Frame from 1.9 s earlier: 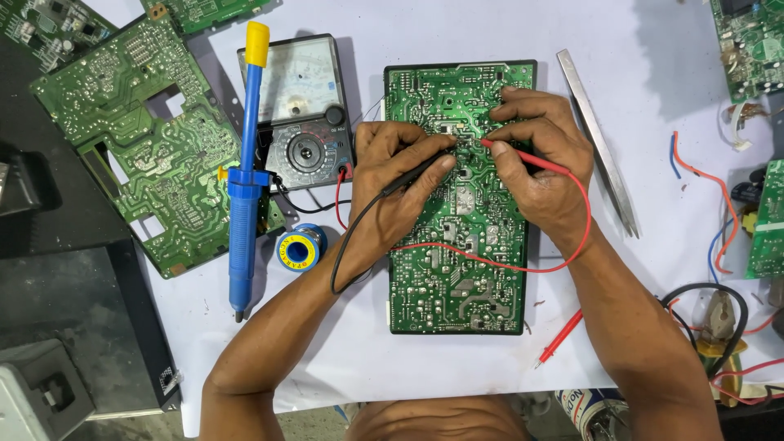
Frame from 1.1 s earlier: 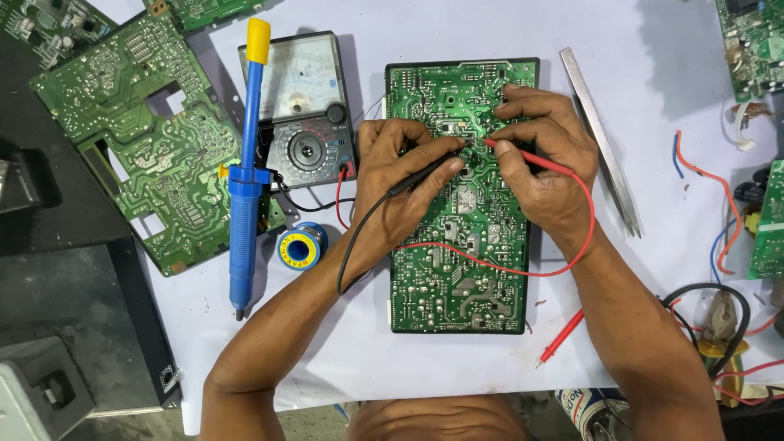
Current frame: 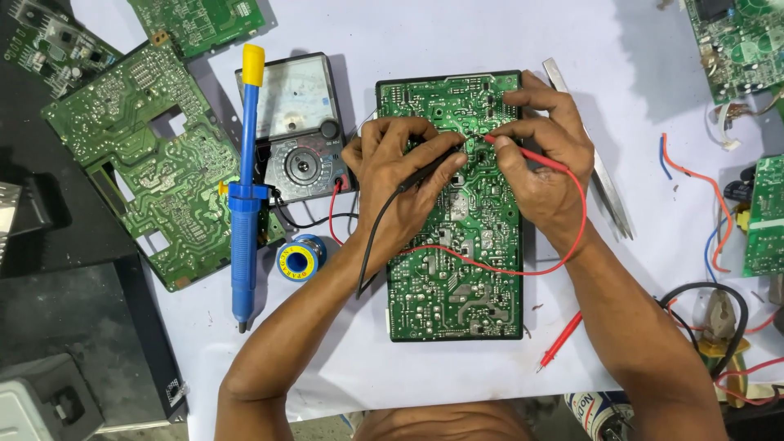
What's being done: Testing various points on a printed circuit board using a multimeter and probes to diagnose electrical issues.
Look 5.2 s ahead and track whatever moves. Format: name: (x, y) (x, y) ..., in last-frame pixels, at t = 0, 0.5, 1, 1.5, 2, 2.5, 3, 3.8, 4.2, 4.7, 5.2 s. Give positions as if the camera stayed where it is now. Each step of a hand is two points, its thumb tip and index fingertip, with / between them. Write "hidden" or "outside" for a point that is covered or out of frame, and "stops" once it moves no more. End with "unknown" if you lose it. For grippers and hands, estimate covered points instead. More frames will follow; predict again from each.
green circuit board with black frame: (453, 207) (453, 206) (453, 205) (452, 204) (452, 204) (452, 204) (464, 200) (467, 198) (467, 200) (478, 188) (484, 198)
black multimeter probe: (426, 170) (428, 174) (427, 169) (417, 169) (415, 169) (414, 167) (403, 176) (432, 279) (271, 291) (253, 270) (248, 196)
red multimeter probe: (527, 153) (532, 152) (536, 147) (532, 147) (526, 147) (520, 149) (515, 197) (616, 214) (426, 259) (431, 208) (442, 203)
left hand: (463, 158)/(462, 140) (464, 162)/(465, 143) (464, 159)/(463, 135) (456, 154)/(457, 136) (453, 154)/(451, 135) (451, 154)/(452, 137) (445, 168)/(451, 147) (458, 324)/(453, 324) (316, 333)/(349, 324) (305, 299)/(336, 283) (289, 196)/(290, 202)
right hand: (501, 135)/(496, 136) (504, 137)/(501, 136) (511, 131)/(506, 133) (509, 132)/(501, 129) (501, 131)/(496, 124) (494, 132)/(490, 128) (476, 171)/(468, 154) (579, 176)/(549, 149) (473, 329)/(411, 270) (394, 274)/(425, 191) (467, 230)/(433, 197)

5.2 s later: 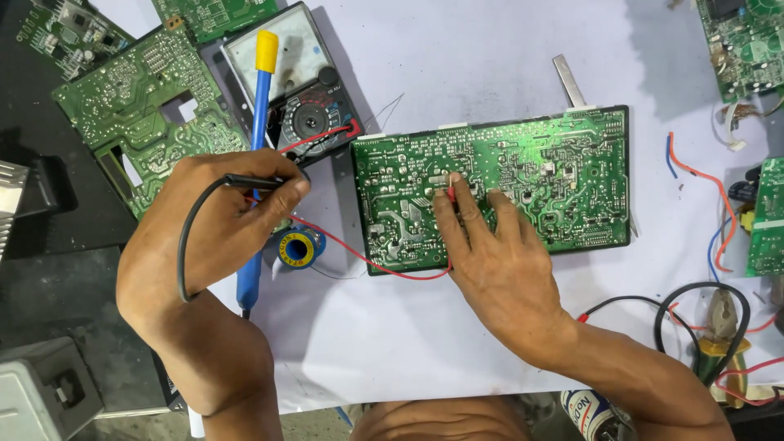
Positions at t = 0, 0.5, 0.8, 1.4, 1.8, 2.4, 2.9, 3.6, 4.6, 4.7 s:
green circuit board with black frame: (492, 191) (493, 167) (494, 163) (474, 121) (458, 125) stops
black multimeter probe: (260, 183) (269, 207) (380, 226) (383, 158) (384, 151) (385, 150) (380, 145) (377, 143) (380, 148) (380, 149)
red multimeter probe: (451, 196) (453, 167) (494, 178) (515, 142) (512, 181) (488, 182) (472, 188) (477, 189) (480, 190) (484, 189)
left hand: (301, 184)/(301, 190) (315, 206)/(317, 206) (396, 246)/(382, 244) (404, 195)/(381, 204) (420, 162)/(433, 144) (428, 156)/(426, 156) (419, 153)/(422, 152) (418, 151)/(421, 152) (421, 155)/(423, 154) (422, 157)/(423, 154)
right hand: (475, 223)/(442, 190) (403, 231)/(452, 140) (457, 256)/(486, 152) (470, 179)/(511, 107) (485, 156)/(477, 137) (454, 177)/(458, 167) (446, 180)/(447, 163) (451, 175)/(451, 165) (454, 175)/(452, 169) (457, 176)/(454, 170)

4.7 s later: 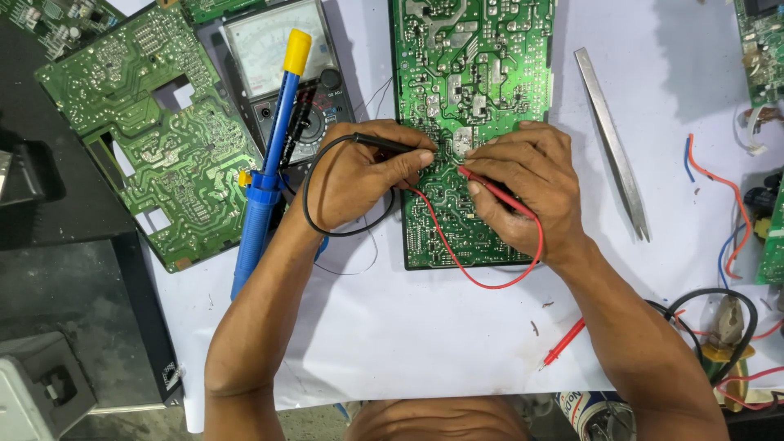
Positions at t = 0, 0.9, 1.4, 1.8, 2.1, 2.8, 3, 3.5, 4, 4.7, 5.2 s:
black multimeter probe: (388, 145) (389, 143) (391, 146) (390, 145) (397, 150) (396, 150) (397, 151) (401, 154) (396, 149) (404, 166) (403, 163)
red multimeter probe: (496, 191) (508, 182) (487, 186) (493, 186) (501, 188) (502, 193) (499, 190) (503, 196) (498, 198) (509, 200) (512, 199)
left hand: (432, 155)/(433, 151) (435, 146)/(438, 142) (437, 151)/(439, 144) (435, 149)/(438, 142) (441, 158)/(442, 153) (440, 161)/(441, 156) (440, 159)/(442, 154) (445, 163)/(446, 156) (440, 158)/(441, 153) (446, 183)/(447, 175) (447, 178)/(447, 170)
right hand: (468, 176)/(465, 170) (478, 167)/(478, 158) (461, 168)/(463, 156) (465, 169)/(466, 161) (472, 173)/(473, 168) (471, 178)/(470, 173) (468, 174)/(468, 171) (469, 181)/(467, 178) (464, 184)/(462, 182) (475, 189)/(470, 187) (477, 188)/(472, 187)

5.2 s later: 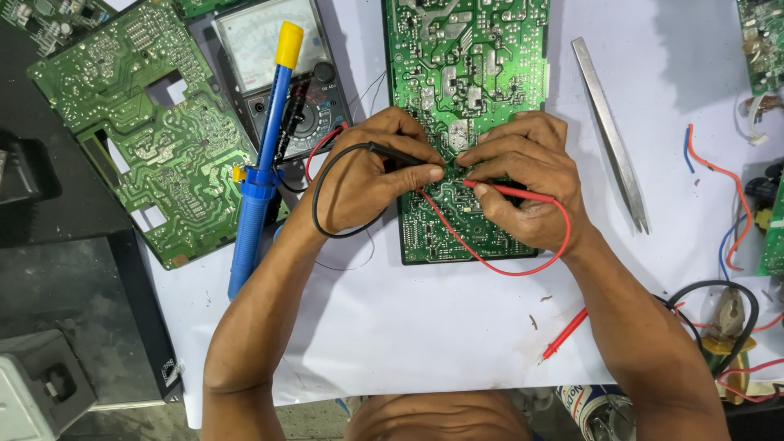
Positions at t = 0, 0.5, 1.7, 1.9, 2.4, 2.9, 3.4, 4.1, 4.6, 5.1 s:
green circuit board with black frame: (468, 116) (468, 116) (544, 81) stops
black multimeter probe: (399, 156) (404, 161) (461, 106) (454, 130) (455, 130) (452, 131) (459, 136) stops
red multimeter probe: (510, 191) (510, 193) (586, 152) (590, 157) (583, 161) (590, 168) (585, 171) (588, 174) stops
left hand: (443, 171)/(444, 163) (448, 178)/(447, 170) (510, 117)/(495, 98) (499, 134)/(505, 128) (502, 136)/(506, 132) (502, 138)/(505, 135) (506, 146)/(510, 139) (509, 153)/(514, 146) stops
right hand: (475, 180)/(469, 179) (475, 184)/(469, 185) (551, 133)/(546, 132) (557, 141)/(551, 140) (549, 148)/(545, 144) (554, 153)/(548, 151) (552, 156)/(545, 155) (555, 160)/(549, 159) (561, 157)/(551, 159) (553, 158)/(550, 159)

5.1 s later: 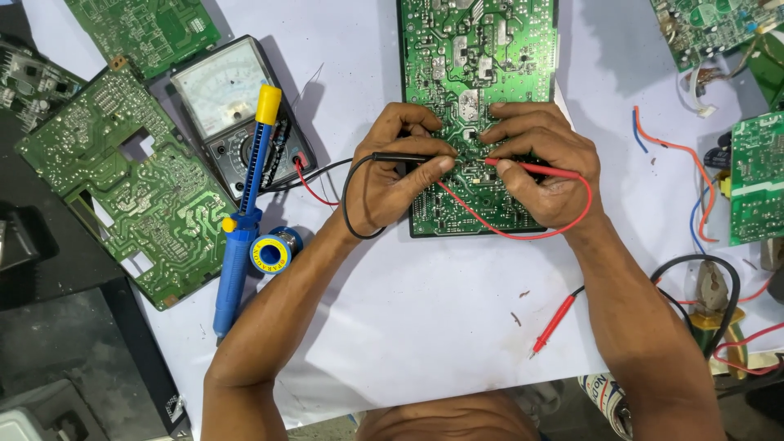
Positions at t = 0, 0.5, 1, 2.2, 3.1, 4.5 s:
black multimeter probe: (404, 157) (404, 158) (410, 160) (422, 164) (413, 163) (407, 161)
left hand: (450, 159)/(455, 152) (448, 155)/(453, 148) (454, 151)/(458, 135) (463, 152)/(464, 129) (457, 158)/(461, 144) (451, 157)/(458, 150)
right hand: (494, 161)/(492, 161) (491, 160)/(489, 158) (492, 150)/(490, 141) (490, 146)/(490, 136) (501, 152)/(494, 146) (516, 158)/(503, 156)

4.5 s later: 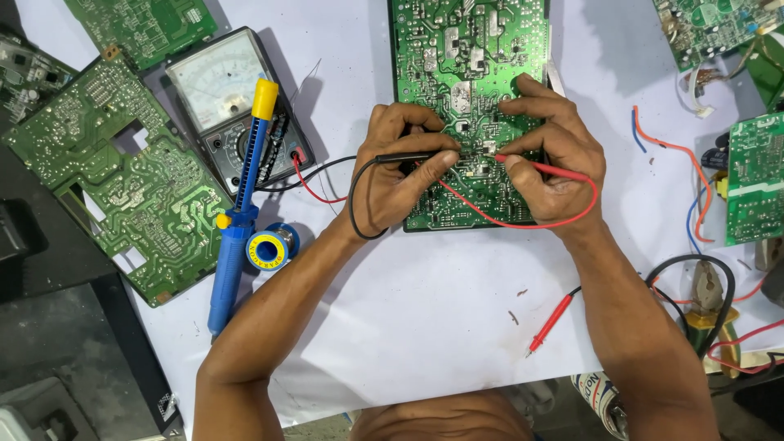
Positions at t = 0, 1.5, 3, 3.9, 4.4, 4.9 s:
red multimeter probe: (543, 168) (532, 172) stops
right hand: (516, 155)/(503, 153) (500, 161)/(490, 162) (493, 166)/(485, 166) (499, 162)/(492, 162) stops

